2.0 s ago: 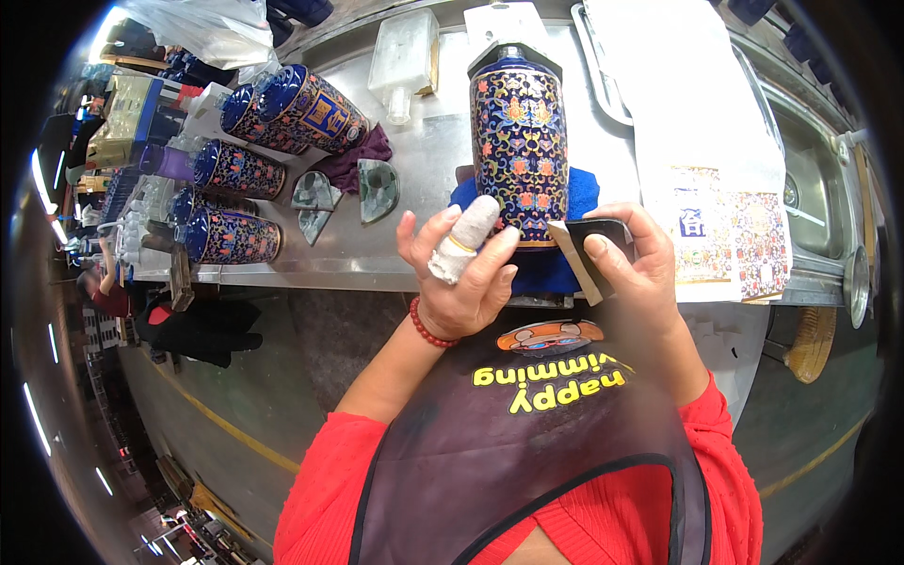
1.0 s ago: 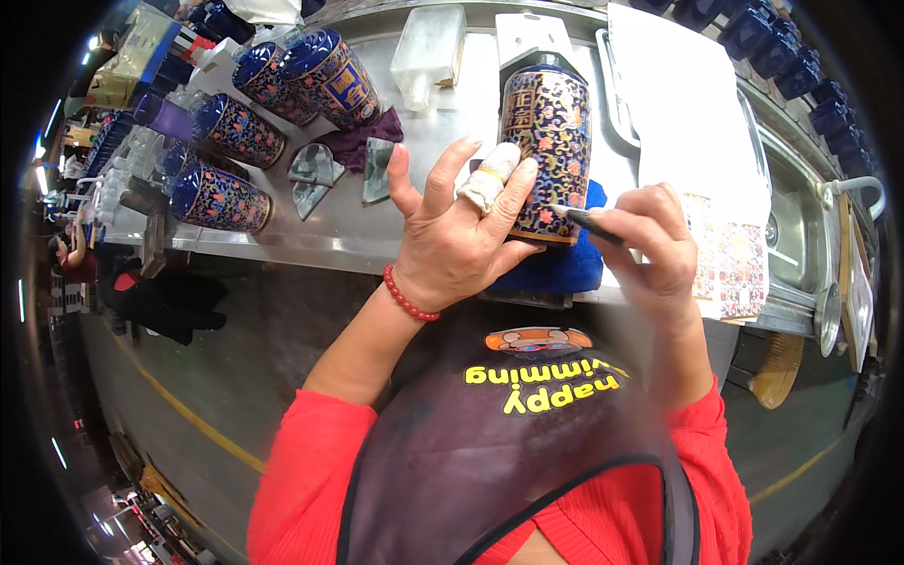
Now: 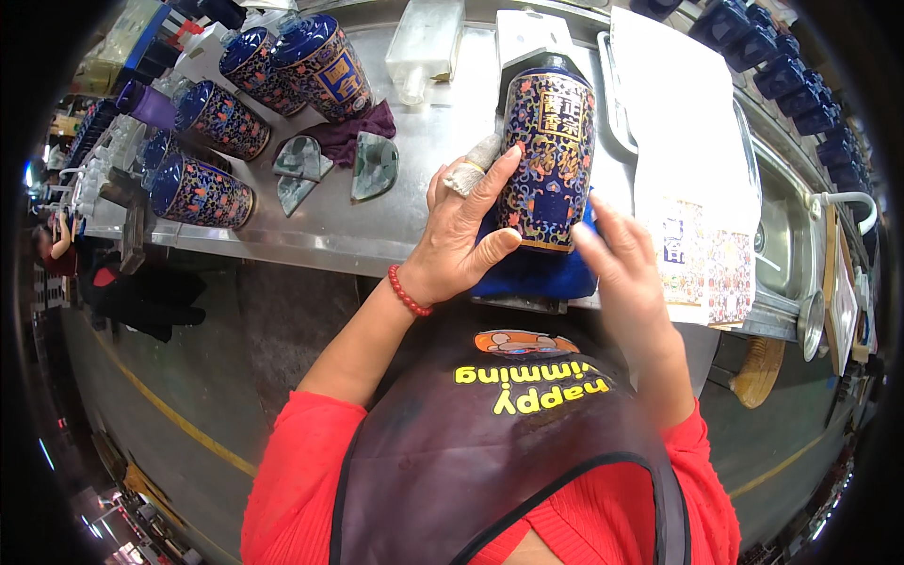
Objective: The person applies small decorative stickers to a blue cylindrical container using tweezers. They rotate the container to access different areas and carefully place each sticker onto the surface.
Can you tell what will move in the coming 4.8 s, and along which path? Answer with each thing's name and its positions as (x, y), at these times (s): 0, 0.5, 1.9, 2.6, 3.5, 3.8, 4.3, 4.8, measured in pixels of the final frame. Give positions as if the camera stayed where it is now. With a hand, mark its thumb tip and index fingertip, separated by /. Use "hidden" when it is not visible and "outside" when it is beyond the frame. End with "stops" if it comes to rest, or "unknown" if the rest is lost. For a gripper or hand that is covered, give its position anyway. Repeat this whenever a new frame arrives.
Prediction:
left hand: (522, 245)/(517, 155) (523, 244)/(516, 150) (519, 244)/(509, 153) (527, 263)/(522, 201) (521, 260)/(520, 207) (519, 264)/(517, 209) (510, 280)/(519, 235) (521, 248)/(513, 174)
right hand: (593, 264)/(569, 228) (577, 273)/(549, 246) (576, 260)/(558, 244) (573, 268)/(549, 245) (564, 265)/(541, 244) (563, 266)/(547, 245) (564, 274)/(560, 250) (568, 270)/(570, 232)

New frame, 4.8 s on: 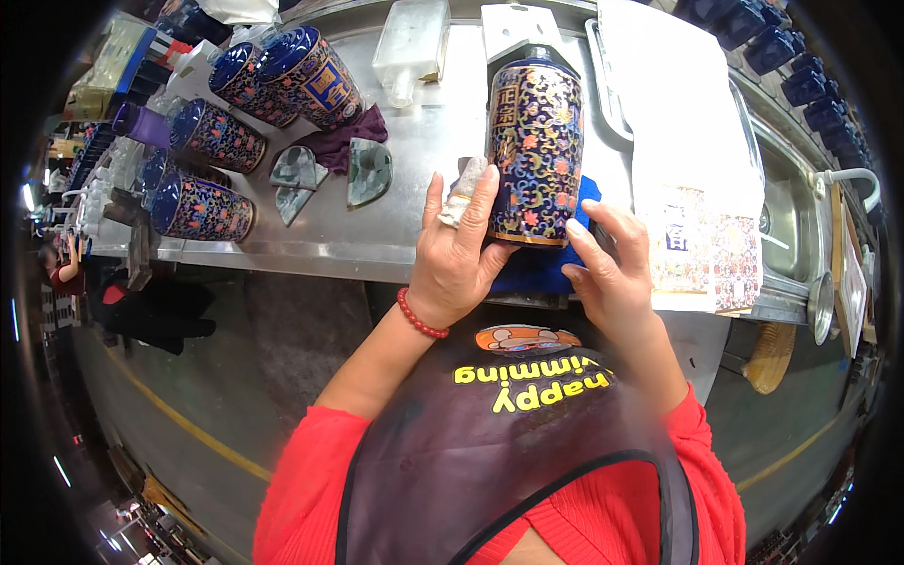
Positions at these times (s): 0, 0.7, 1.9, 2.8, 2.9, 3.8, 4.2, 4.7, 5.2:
left hand: (518, 245)/(504, 171) (511, 251)/(507, 199) (508, 251)/(511, 197) (501, 243)/(526, 218) (499, 247)/(528, 225) (525, 266)/(534, 207) (542, 283)/(538, 183) (571, 188)/(554, 89) (558, 184)/(536, 84)
right hand: (567, 264)/(565, 226) (560, 262)/(539, 239) (542, 271)/(539, 242) (564, 251)/(568, 205) (563, 251)/(567, 204) (561, 250)/(567, 204) (560, 253)/(565, 205) stops

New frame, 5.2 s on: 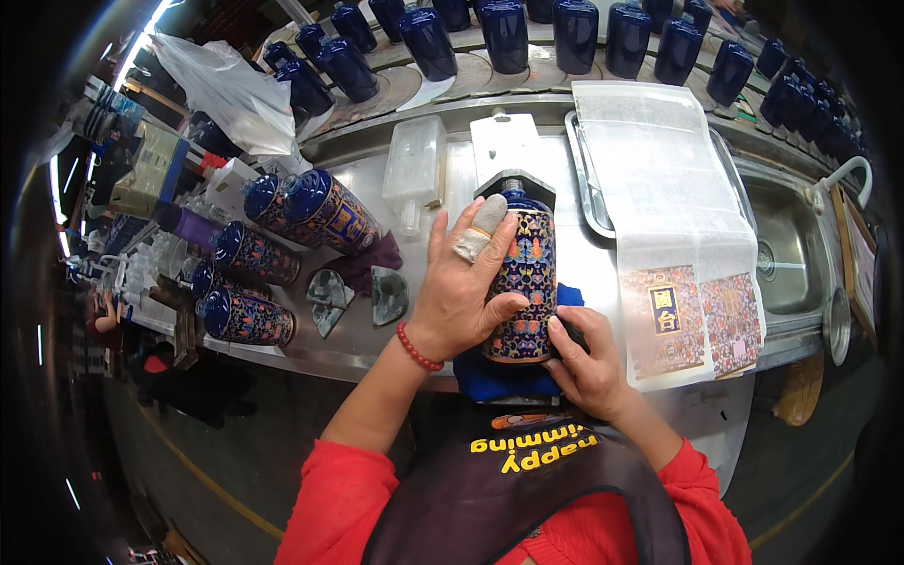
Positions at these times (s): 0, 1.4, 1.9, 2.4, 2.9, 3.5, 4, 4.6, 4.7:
black scraper with white edge: hidden hidden (522, 306) (539, 338) (530, 367) (546, 347) (542, 350) (540, 354) (530, 389)
left hand: (534, 308)/(511, 216) (544, 294)/(519, 211) (521, 357)/(477, 270) (524, 357)/(477, 265) (536, 357)/(489, 261) (539, 353)/(495, 259) (530, 371)/(489, 267) (512, 352)/(486, 263) (511, 350)/(485, 260)
right hand: (555, 359)/(549, 322) (538, 284)/(547, 221) (542, 328)/(534, 316) (564, 363)/(546, 355) (547, 379)/(532, 367) (552, 358)/(544, 342) (558, 363)/(542, 341) (563, 373)/(539, 356) (554, 389)/(535, 377)

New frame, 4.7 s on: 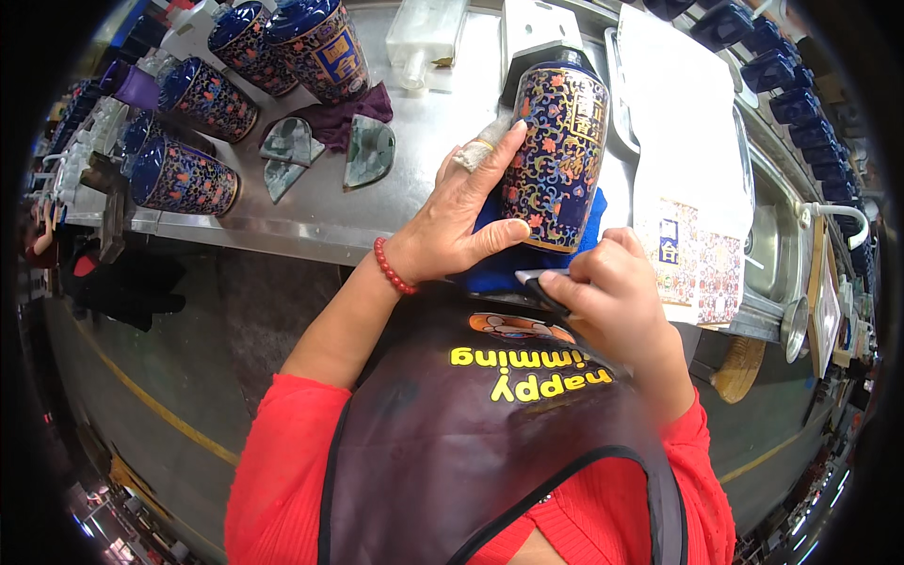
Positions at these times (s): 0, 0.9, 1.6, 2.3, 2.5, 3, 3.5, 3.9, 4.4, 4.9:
black scraper with white edge: (544, 288) (558, 279) (589, 265) (586, 257) (593, 260) (561, 272) (563, 254) (604, 254) (602, 235) (523, 166)
left hand: (528, 237)/(518, 126) (520, 245)/(524, 146) (528, 245)/(517, 143) (529, 251)/(524, 148) (541, 261)/(525, 146) (525, 242)/(516, 142) (532, 238)/(516, 141) (510, 269)/(505, 196) (540, 265)/(555, 197) (544, 253)/(501, 150)
right hand: (568, 293)/(557, 273) (561, 289)/(564, 276) (570, 284)/(578, 259) (579, 272)/(584, 253) (584, 269)/(592, 247) (570, 288)/(563, 267) (575, 280)/(567, 259) (586, 261)/(596, 240) (588, 250)/(603, 230) (548, 136)/(562, 126)

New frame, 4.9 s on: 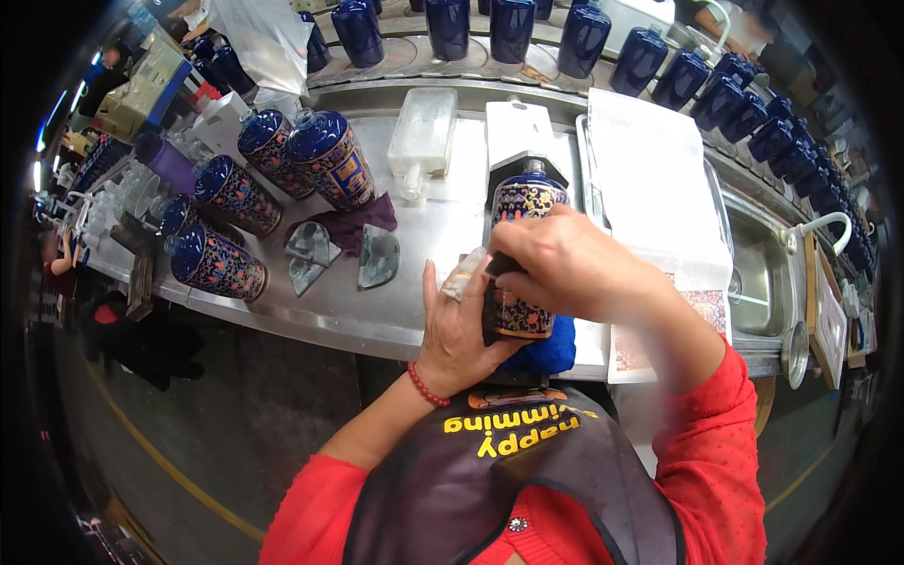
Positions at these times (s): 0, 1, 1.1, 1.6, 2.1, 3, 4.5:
black scraper with white edge: (500, 268) (583, 193) (585, 207) (588, 263) (585, 267) (584, 264) (591, 206)
left hand: (528, 338)/(484, 255) (521, 340)/(481, 261) (519, 341)/(482, 261) (538, 347)/(525, 266) (543, 266)/(510, 180) (528, 254)/(521, 192) (527, 347)/(495, 254)
right hand: (519, 240)/(529, 231) (552, 233)/(553, 227) (541, 301)/(534, 292) (579, 270)/(585, 263) (579, 262)/(588, 265) (577, 259)/(586, 264) (587, 192)/(588, 182)

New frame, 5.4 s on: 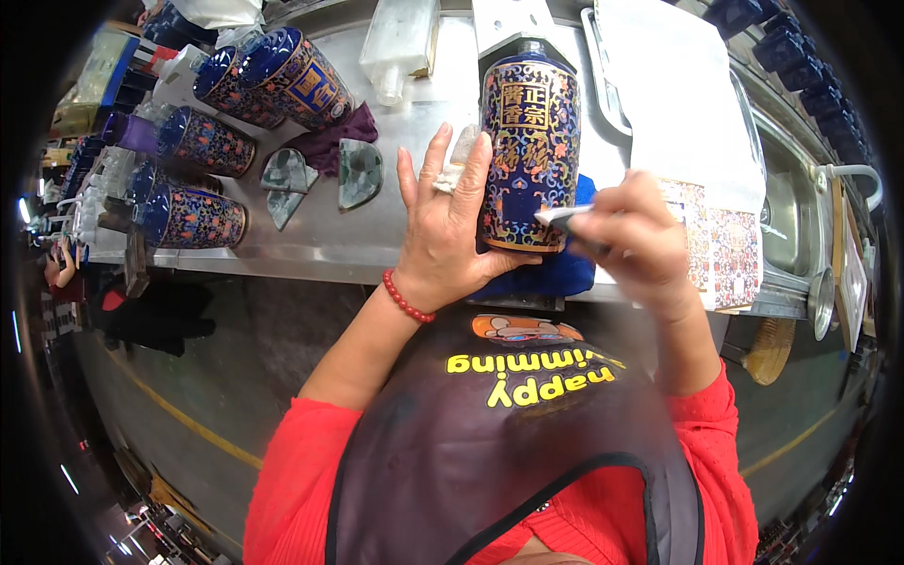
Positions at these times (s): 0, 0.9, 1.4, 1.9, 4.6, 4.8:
black scraper with white edge: (568, 223) (549, 251) (591, 228) (608, 224) hidden hidden
left hand: (536, 260)/(482, 135) (528, 253)/(471, 142) (523, 264)/(477, 161) (518, 286)/(517, 238) unknown
right hand: (570, 276)/(569, 257) (570, 284)/(565, 264) (579, 247)/(586, 219) (604, 225)/(607, 202) (658, 312)/(678, 274) (569, 278)/(551, 240)

